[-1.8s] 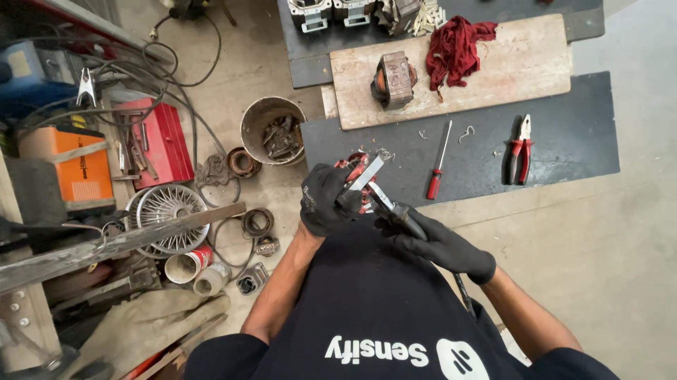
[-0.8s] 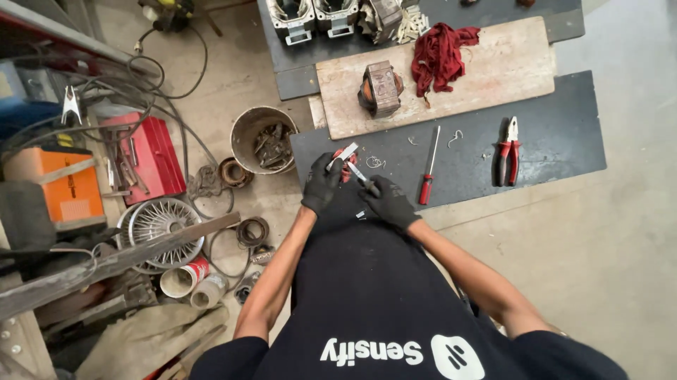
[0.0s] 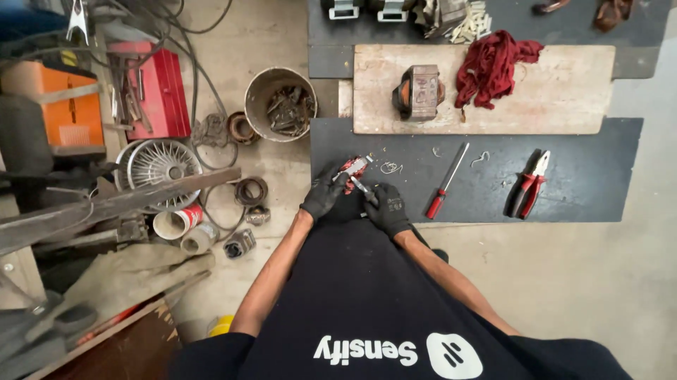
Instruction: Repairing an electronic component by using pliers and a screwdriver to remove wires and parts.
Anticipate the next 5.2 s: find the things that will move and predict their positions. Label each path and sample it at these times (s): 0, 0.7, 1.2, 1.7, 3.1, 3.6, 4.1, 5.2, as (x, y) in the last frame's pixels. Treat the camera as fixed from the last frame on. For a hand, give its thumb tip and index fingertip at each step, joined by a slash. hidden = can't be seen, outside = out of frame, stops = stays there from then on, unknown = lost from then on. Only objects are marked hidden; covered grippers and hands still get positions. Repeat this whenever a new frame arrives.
dark-handled cutting pliers: (368, 194) (393, 221) (391, 192) (374, 175) (375, 158) (386, 215) (373, 209) (404, 204)
left hand: (352, 169)/(350, 162) (347, 169)/(347, 168) (357, 179)/(353, 169) (353, 170)/(351, 164) (350, 176)/(344, 166) (354, 180)/(350, 171) (353, 182)/(350, 173) (332, 157)/(335, 152)
right hand: (364, 203)/(371, 188) (387, 232)/(395, 220) (381, 192)/(382, 193) (351, 185)/(371, 175) (357, 166)/(367, 160) (383, 226)/(384, 224) (368, 221)/(367, 220) (397, 222)/(418, 205)

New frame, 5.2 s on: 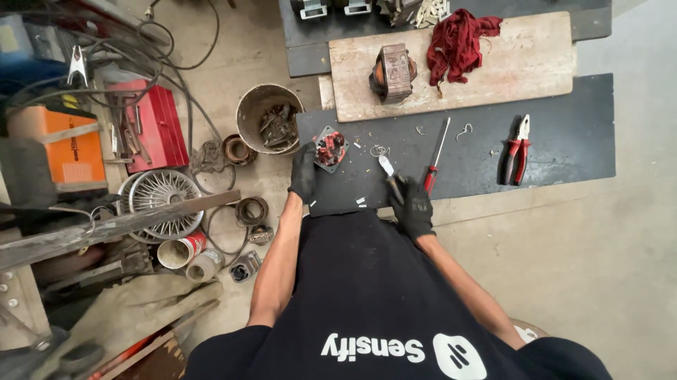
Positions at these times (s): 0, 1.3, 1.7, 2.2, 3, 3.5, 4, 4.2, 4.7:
small motor stator with red windings: (329, 149) (325, 145) (302, 132) (281, 125) (362, 150) (357, 164) stops
dark-handled cutting pliers: (394, 182) (394, 170) (394, 170) (394, 170) (394, 170) (394, 170) (388, 166) (390, 171) (365, 205)
left hand: (316, 141)/(320, 139) (310, 143)/(312, 137) (281, 134)/(287, 126) (250, 107)/(259, 103) (347, 145)/(346, 143) (320, 149)/(309, 141) (355, 182)/(356, 153) (355, 173)/(356, 153) (352, 164)/(359, 154)
right hand: (390, 200)/(407, 180) (344, 136)/(354, 126) (322, 129)/(330, 138) (386, 129)/(397, 132) (373, 146)/(373, 140) (369, 166)/(369, 149) (386, 191)/(398, 171) (388, 186)/(398, 178) (361, 219)/(365, 202)

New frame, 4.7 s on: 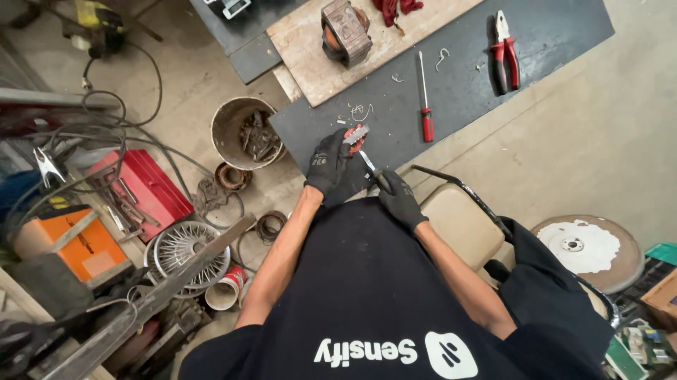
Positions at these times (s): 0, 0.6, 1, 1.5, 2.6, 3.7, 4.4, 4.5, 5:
small motor stator with red windings: (354, 138) (354, 137) (355, 136) (357, 143) (335, 133) stops
dark-handled cutting pliers: (378, 176) (376, 171) (372, 170) (374, 171) (357, 166) (377, 171) (364, 169) (362, 169) (358, 162)
left hand: (348, 143)/(350, 129) (350, 142)/(349, 128) (350, 142)/(350, 128) (355, 148)/(355, 134) (330, 116)/(328, 132) (323, 118)/(328, 138) (320, 116)/(326, 132) stops
right hand: (379, 192)/(375, 173) (376, 183)/(374, 171) (362, 175)/(371, 161) (365, 174)/(373, 168) (350, 174)/(355, 159) (361, 179)/(382, 175) (365, 189)/(360, 178) (361, 186)/(358, 178) (365, 182)/(355, 169)

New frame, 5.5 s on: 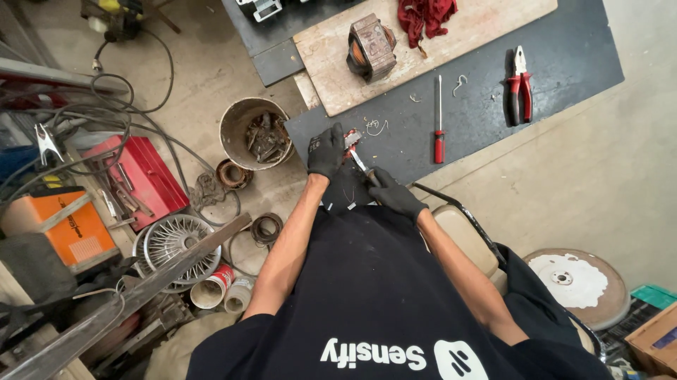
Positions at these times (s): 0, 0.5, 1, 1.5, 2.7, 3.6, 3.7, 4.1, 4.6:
dark-handled cutting pliers: (369, 174) (370, 174) (366, 175) (367, 172) (366, 174) (367, 175) (366, 172) (384, 174) (379, 151)
left hand: (339, 124)/(341, 142) (339, 126)/(340, 145) (339, 125)/(341, 147) (339, 120)/(342, 135) (341, 128)/(340, 146) (339, 128)/(340, 144) (339, 126)/(339, 138) (344, 123)/(345, 138) (351, 146)/(346, 145)
right hand: (367, 191)/(367, 172) (361, 188)/(375, 179) (362, 183)/(368, 169) (359, 184)/(368, 172) (360, 186)/(370, 170) (362, 190)/(368, 171) (364, 187)/(371, 170) (378, 185)/(383, 173) (375, 159)/(388, 152)

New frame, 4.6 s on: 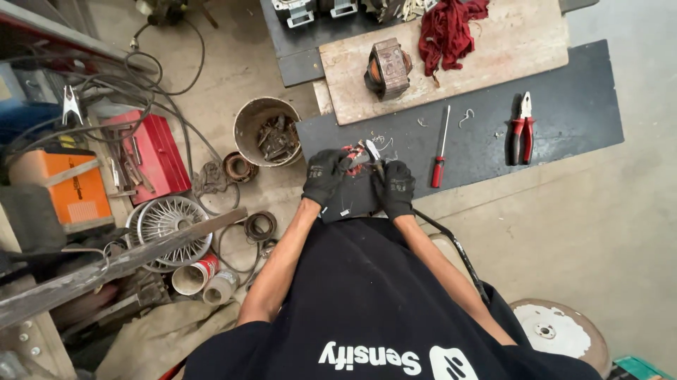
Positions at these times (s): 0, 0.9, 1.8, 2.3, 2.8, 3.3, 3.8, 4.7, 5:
dark-handled cutting pliers: (379, 167) (384, 173) (382, 186) (361, 186) (357, 183) (355, 181) (362, 181) stops
left hand: (352, 156)/(348, 155) (341, 155)/(338, 161) (341, 146)/(339, 152) (339, 149)/(336, 157) (338, 148)/(336, 155) (336, 143)/(336, 151) (342, 150)/(339, 155) (339, 147)/(337, 149) (339, 145)/(338, 149)
right hand: (374, 174)/(387, 169) (347, 154)/(339, 151) (377, 211)/(378, 206) (362, 211)/(360, 191) (355, 211)/(351, 195) (353, 204)/(351, 193) (366, 202)/(358, 189) (356, 185)/(366, 179) (357, 186)/(368, 180)

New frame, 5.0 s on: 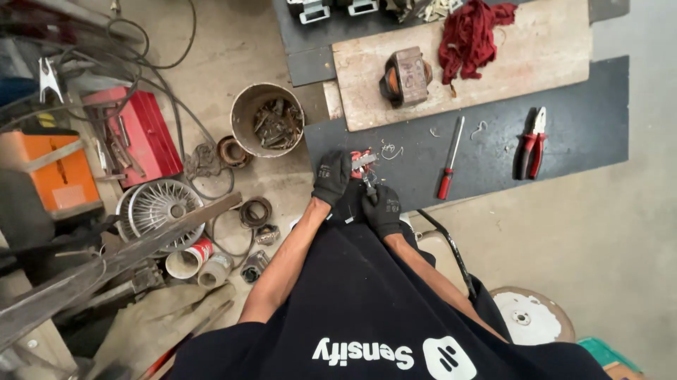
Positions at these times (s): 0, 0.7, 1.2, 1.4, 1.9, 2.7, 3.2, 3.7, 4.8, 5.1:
dark-handled cutting pliers: (370, 190) (370, 213) (370, 214) (370, 213) (368, 207) (366, 196) (367, 187) (366, 206) (359, 203) (358, 204)
left hand: (349, 157)/(346, 159) (355, 173)/(347, 177) (359, 181)/(346, 182) (359, 172)/(347, 177) (355, 168)/(349, 171) (349, 159)/(346, 166) (345, 156)/(344, 160) (348, 160)/(345, 167) (344, 158)/(344, 170) (347, 155)/(351, 165)
right hand: (363, 195)/(374, 189) (351, 212)/(352, 227) (354, 219)/(361, 210) (356, 223)/(363, 227) (355, 210)/(360, 211) (356, 199)/(368, 197) (359, 187)/(368, 177) (347, 203)/(353, 201) (352, 210)/(363, 203) (351, 209)/(362, 206)

